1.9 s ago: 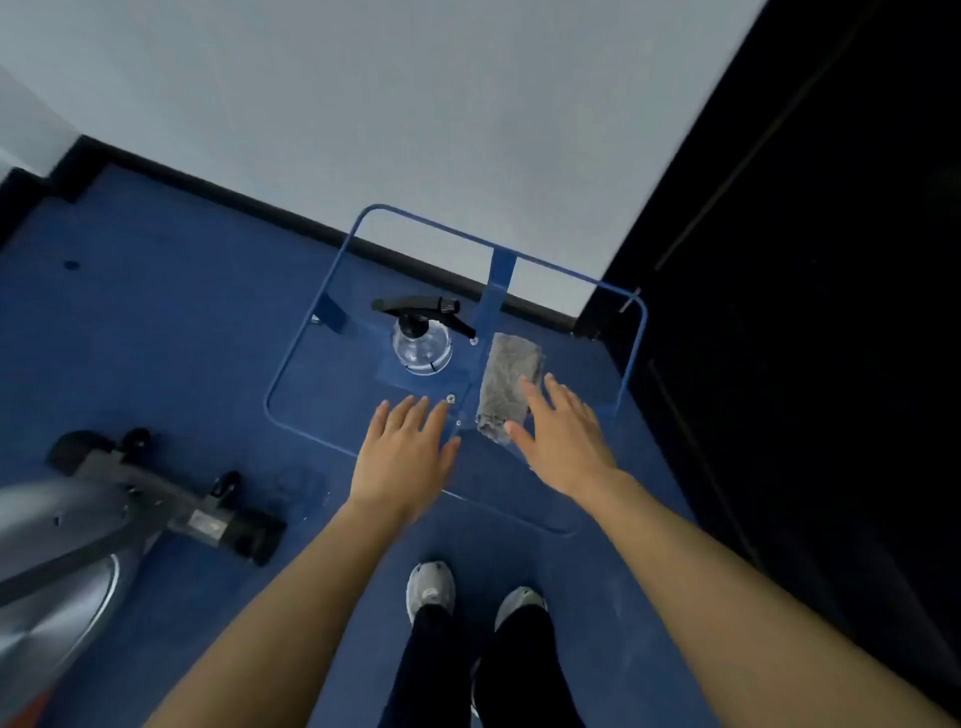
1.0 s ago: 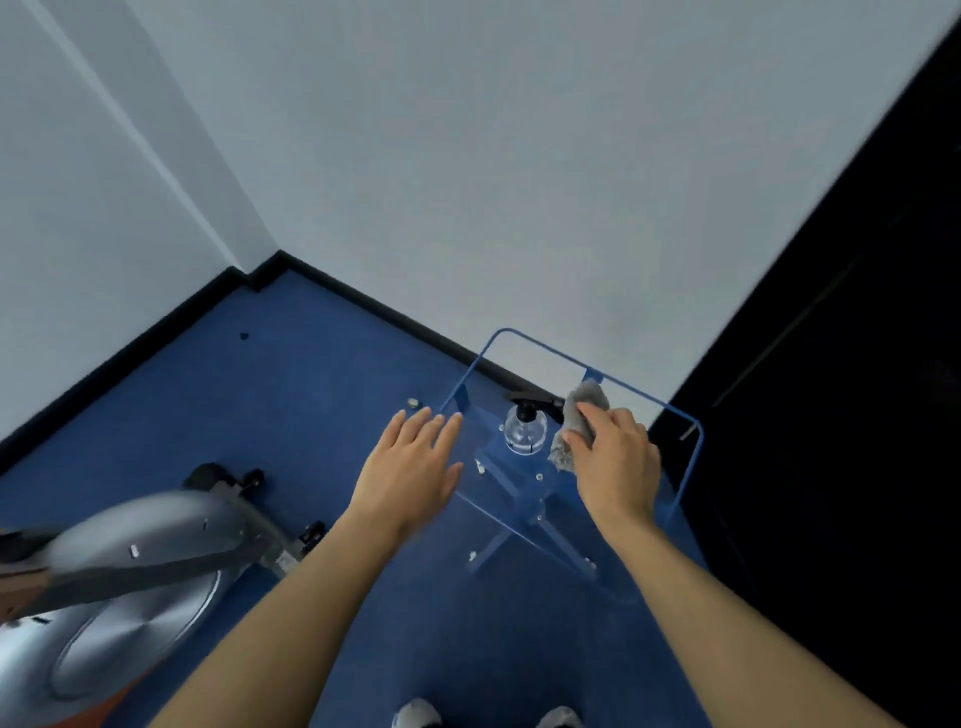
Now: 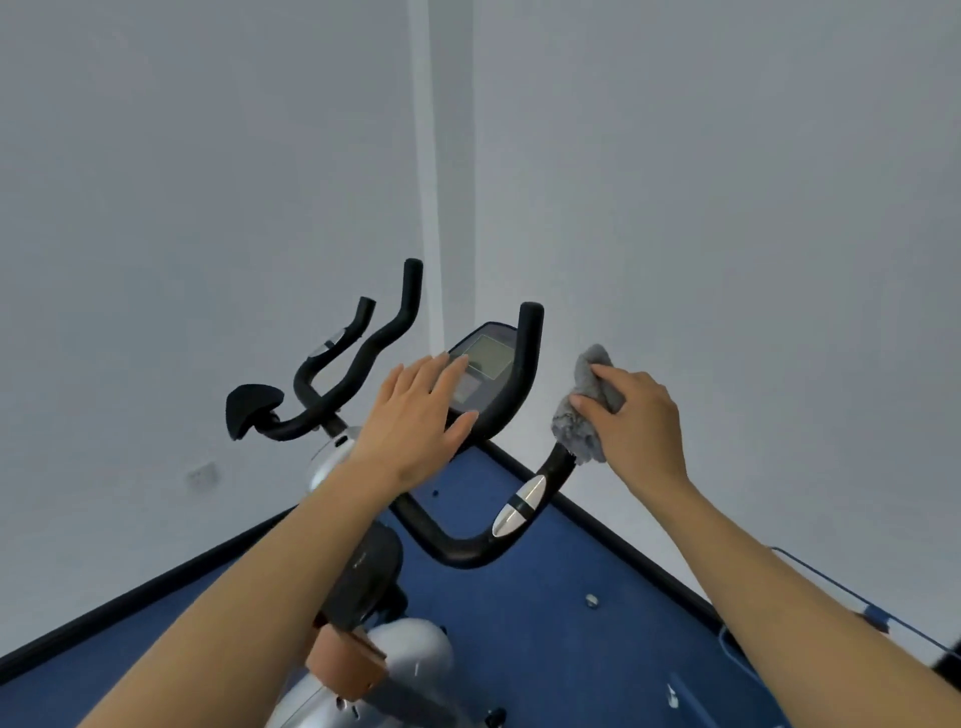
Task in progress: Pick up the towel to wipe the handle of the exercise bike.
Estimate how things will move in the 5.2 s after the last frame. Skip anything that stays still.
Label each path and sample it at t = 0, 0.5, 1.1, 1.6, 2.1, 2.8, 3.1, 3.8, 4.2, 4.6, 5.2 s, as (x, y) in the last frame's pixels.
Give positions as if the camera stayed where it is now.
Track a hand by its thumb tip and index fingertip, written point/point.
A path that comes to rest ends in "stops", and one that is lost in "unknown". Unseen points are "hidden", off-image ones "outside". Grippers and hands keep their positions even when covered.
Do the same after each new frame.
gray towel: (583, 405) (541, 376) (524, 350) (521, 347) (521, 360) (517, 362) (518, 362) (498, 400) (486, 410) (481, 423) (478, 421)
left hand: (473, 405)/(461, 347) (497, 322)/(506, 290) (526, 303)/(533, 301) (528, 305)/(528, 306) (527, 305)/(529, 305) (525, 321)/(529, 305) (526, 321)/(529, 306) (524, 346)/(533, 300) (519, 363)/(530, 298) (521, 364)/(532, 301) (416, 430)/(431, 408)
right hand: (576, 394)/(589, 365) (529, 365)/(544, 344) (516, 334)/(546, 323) (525, 335)/(525, 334) (517, 360)/(524, 360) (517, 350)/(539, 337) (525, 350)/(533, 342) (502, 380)/(514, 370) (488, 399)/(491, 394) (484, 415)/(490, 407) (477, 404)/(487, 400)

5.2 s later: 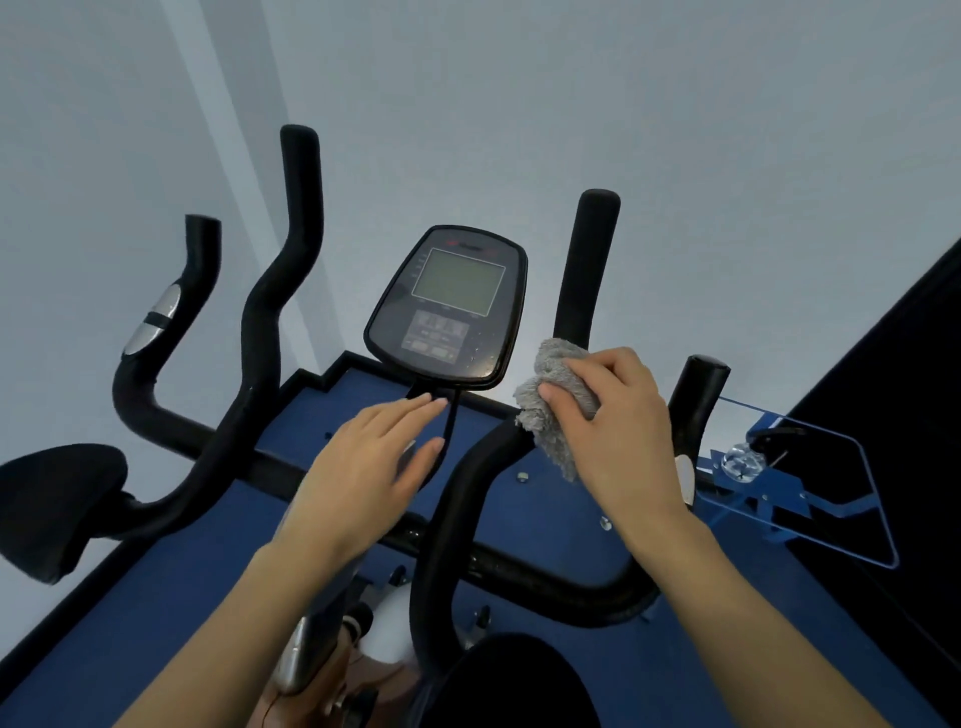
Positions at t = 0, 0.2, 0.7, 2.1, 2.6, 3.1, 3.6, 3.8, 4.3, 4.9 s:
gray towel: (553, 402) (544, 417) (568, 425) (480, 470) (485, 491) (447, 522) (458, 528) (436, 547) (421, 587) (405, 620)
left hand: (437, 440)/(442, 394) (439, 441)/(441, 398) (424, 455)/(428, 426) (371, 476)/(374, 449) (369, 476)/(370, 450) (361, 471)/(368, 447) (351, 471)/(364, 447) (349, 471)/(363, 446) (350, 471)/(364, 450) (341, 480)/(341, 448)
right hand: (548, 378)/(554, 365) (551, 401)/(553, 388) (575, 389)/(576, 376) (474, 452)/(479, 445) (488, 461)/(492, 441) (451, 519)/(442, 496) (466, 528)/(460, 486) (434, 544)/(431, 498) (416, 601)/(412, 549) (398, 630)/(394, 589)

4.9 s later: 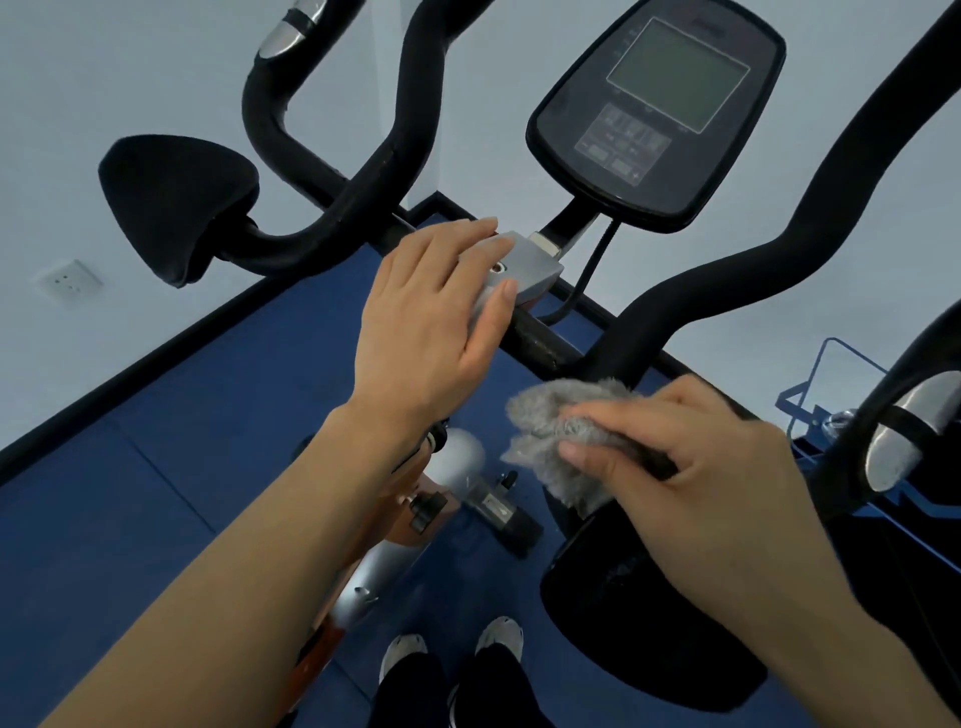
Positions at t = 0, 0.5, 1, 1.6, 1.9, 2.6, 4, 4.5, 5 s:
gray towel: (563, 438) (566, 440) (535, 505) (542, 319) (543, 350) (678, 301) (643, 405) (773, 429) (671, 437)
left hand: (503, 268)/(499, 237) (501, 268)/(497, 241) (494, 262)/(493, 239) (471, 253)/(471, 225) (472, 255)/(466, 227) (479, 257)/(471, 233) (488, 266)/(476, 237) (588, 263)/(580, 228) (685, 291)/(686, 260)
right hand: (554, 445)/(554, 403) (590, 437)/(570, 391) (519, 489)/(506, 466) (525, 293)/(537, 270) (525, 352)/(545, 339) (665, 256)/(684, 211) (612, 415)/(628, 399) (746, 402)/(760, 384) (679, 450)/(680, 409)

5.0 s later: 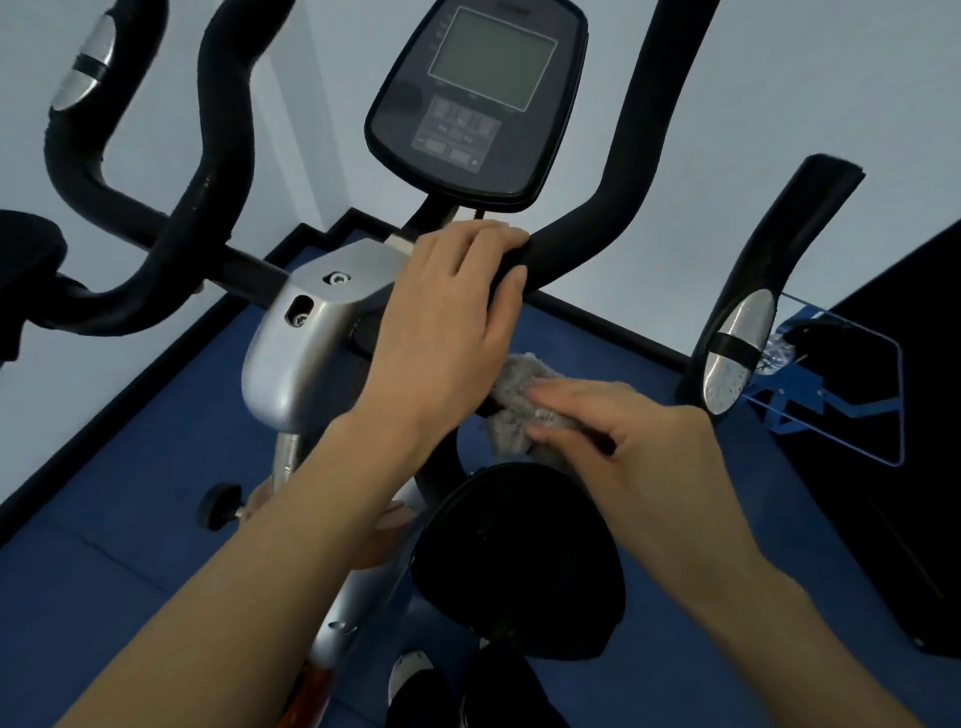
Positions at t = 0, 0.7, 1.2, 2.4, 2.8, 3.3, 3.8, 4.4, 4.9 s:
gray towel: (526, 407) (603, 412) (608, 424) (661, 428) (737, 380) (721, 349) (762, 278) (815, 267) (788, 210)
left hand: (510, 266)/(512, 235) (555, 256)/(537, 219) (551, 256)/(535, 221) (613, 245)/(597, 180) (651, 201)/(641, 148) (647, 204)/(641, 155) (646, 203)/(636, 156) stops
right hand: (534, 418)/(529, 378) (617, 407)/(620, 359) (616, 439)/(605, 400) (635, 457)/(647, 420) (744, 390)/(785, 349) (711, 363)/(739, 318) (771, 280)/(799, 240) (848, 252)/(901, 202) (812, 214)/(842, 153)

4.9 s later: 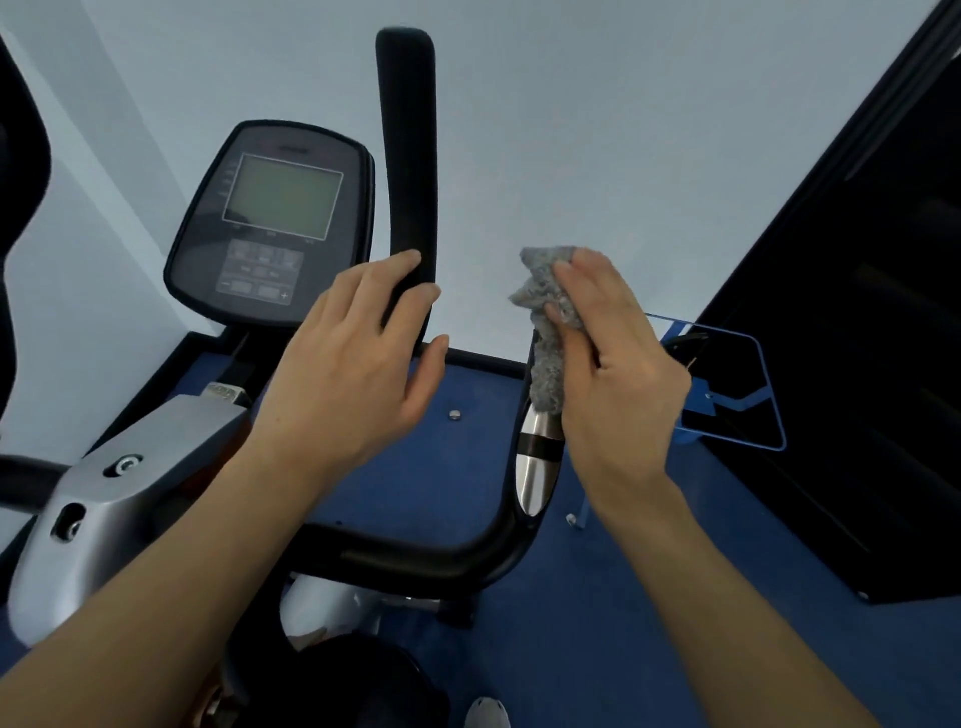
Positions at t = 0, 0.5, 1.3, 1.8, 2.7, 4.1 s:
gray towel: (550, 312) (540, 408) (381, 724) outside (377, 703) outside
left hand: (431, 329)/(417, 287) (422, 329)/(415, 292) (318, 425)/(318, 382) (305, 461)/(296, 403) stops
right hand: (570, 313)/(574, 262) (557, 400)/(549, 360) (397, 720)/(381, 662) outside (361, 716)/(360, 679) outside

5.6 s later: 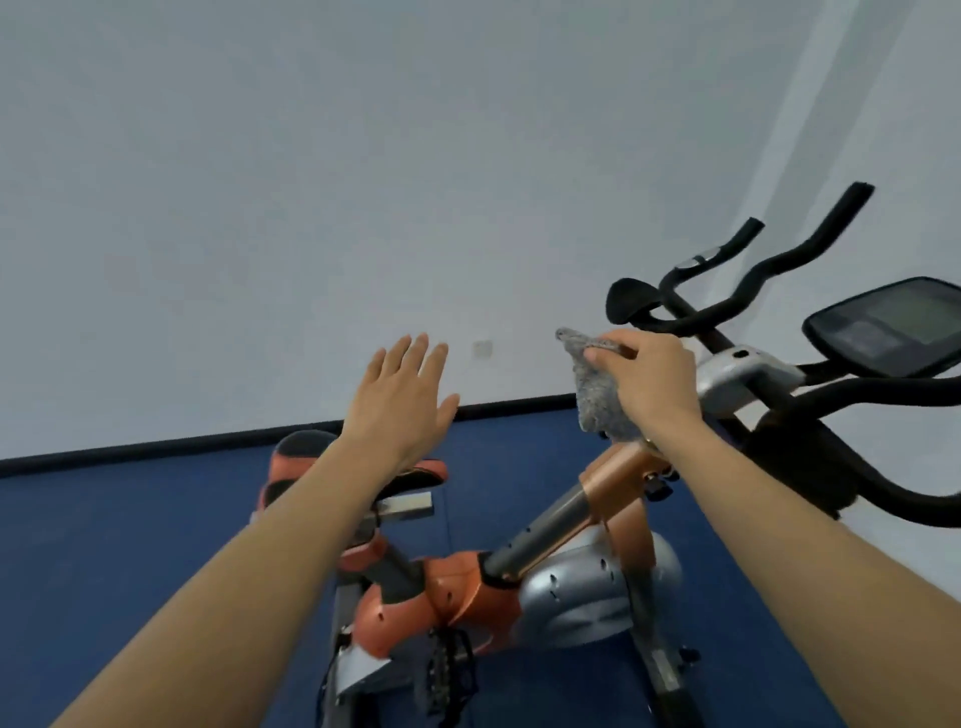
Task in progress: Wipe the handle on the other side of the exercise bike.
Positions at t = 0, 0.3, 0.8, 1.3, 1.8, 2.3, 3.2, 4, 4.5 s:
gray towel: (598, 386) (372, 389) (93, 369) (192, 253) (350, 210) (479, 245) (708, 231) (718, 240) (708, 254)
left hand: (455, 387)/(441, 331) (215, 414)/(199, 351) outside (94, 251)/(96, 217) (300, 195)/(310, 171) (452, 222)/(474, 202) (703, 220)/(732, 208) (752, 221)/(764, 221) (751, 223)/(765, 223)
right hand: (589, 347)/(591, 358) (356, 349)/(357, 355) (77, 327)/(84, 328) (186, 224)/(188, 225) (353, 189)/(355, 187) (492, 221)/(496, 225) (727, 210)/(735, 209) (726, 231)/(736, 232) (730, 237)/(727, 248)

